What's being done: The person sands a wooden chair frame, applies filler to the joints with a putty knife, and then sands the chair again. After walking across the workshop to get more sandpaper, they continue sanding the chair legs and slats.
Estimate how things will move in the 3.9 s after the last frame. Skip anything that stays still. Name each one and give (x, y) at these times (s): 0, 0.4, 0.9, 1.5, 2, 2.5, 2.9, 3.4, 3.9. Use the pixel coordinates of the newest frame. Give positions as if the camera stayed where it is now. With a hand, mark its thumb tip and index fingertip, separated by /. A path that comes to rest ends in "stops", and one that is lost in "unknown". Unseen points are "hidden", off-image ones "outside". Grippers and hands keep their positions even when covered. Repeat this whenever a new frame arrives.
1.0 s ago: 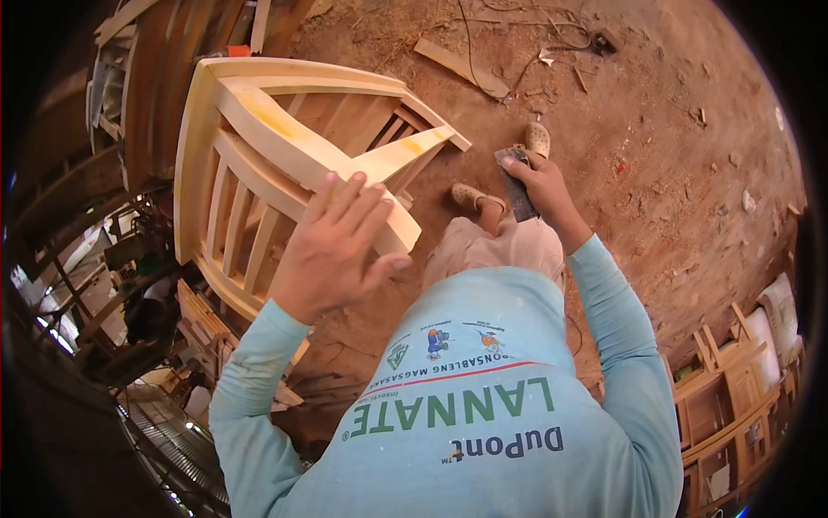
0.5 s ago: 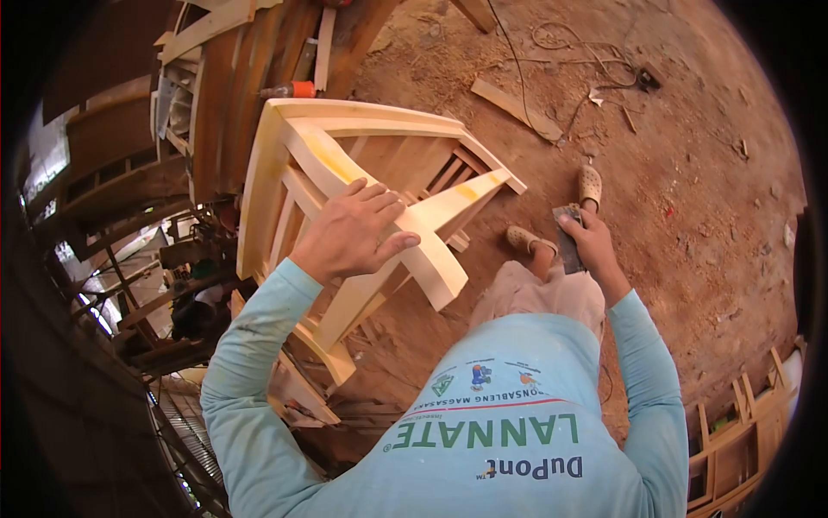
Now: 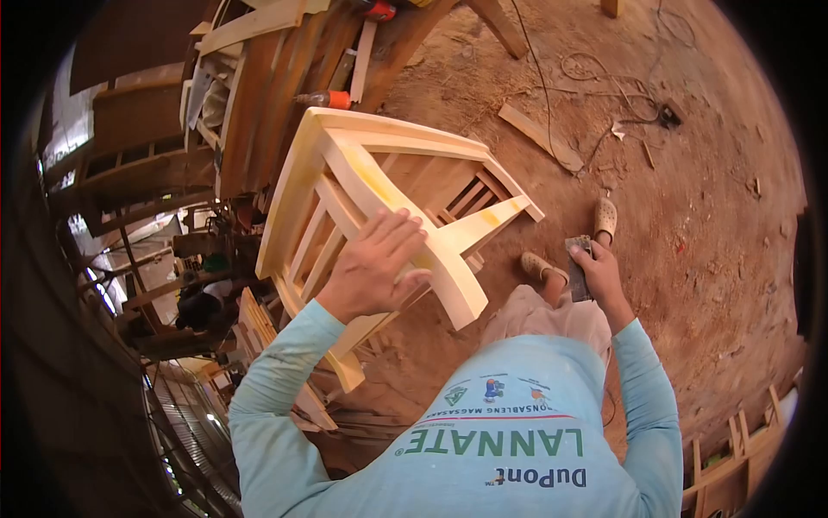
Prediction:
dark sandpaper piece: (580, 268) (572, 261) (552, 252) (577, 188) (576, 112) (477, 79) (386, 42) (384, 26) (384, 26)
left hand: (428, 272)/(422, 235) (392, 320)/(366, 285) (386, 340)/(350, 317) (347, 297)/(339, 288) (368, 299)/(360, 292) (364, 296)/(360, 288) (407, 143)/(404, 149) (367, 82)/(370, 89) (200, 167)/(212, 176)
right hand: (574, 248)/(574, 253) (561, 241)/(566, 250) (538, 230)/(543, 236) (568, 176)/(567, 168) (563, 91)/(558, 102) (464, 68)/(466, 71) (381, 37)/(384, 40) (448, 49)/(455, 52) (543, 30)/(547, 35)

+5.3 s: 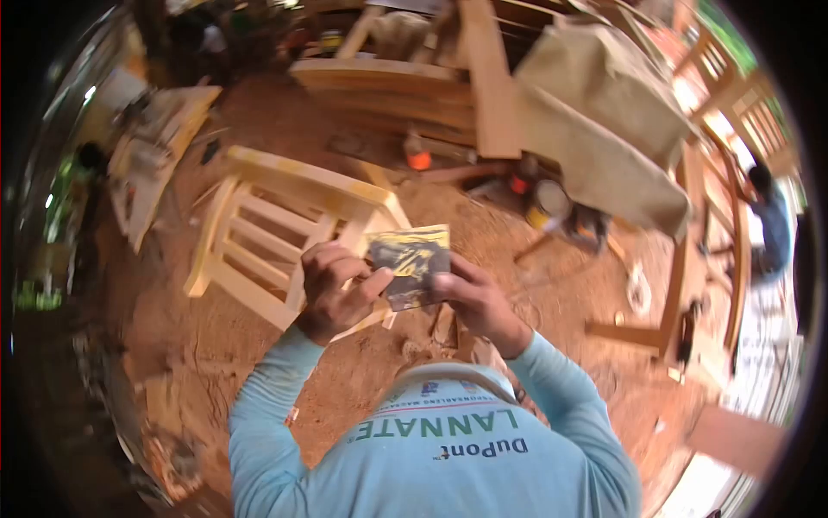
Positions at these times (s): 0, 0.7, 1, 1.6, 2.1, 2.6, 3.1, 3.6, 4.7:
metal putty scraper smeared with yellow filler: (410, 267) (547, 286) (580, 274) (571, 267) (537, 249) (536, 245) (535, 241) (533, 236) (556, 242)
round metal can lid: (552, 198) (552, 198) (552, 198) (557, 201) (560, 198) (563, 194) (566, 191) (496, 197) hidden
left hand: (373, 274)/(389, 272) (521, 242)/(520, 225) (563, 219)/(562, 181) (559, 219)/(556, 173) (560, 216)/(556, 181) (561, 205)/(554, 175) (568, 199)/(565, 177) (484, 193)/(484, 192) (444, 174)/(444, 178)
right hand: (441, 275)/(421, 263) (556, 293)/(556, 286) (583, 278)/(580, 274) (577, 269)/(573, 268) (542, 242)/(539, 238) (540, 229)/(541, 231) (537, 228)/(541, 229) (542, 228)/(540, 228) (563, 256)/(561, 256)

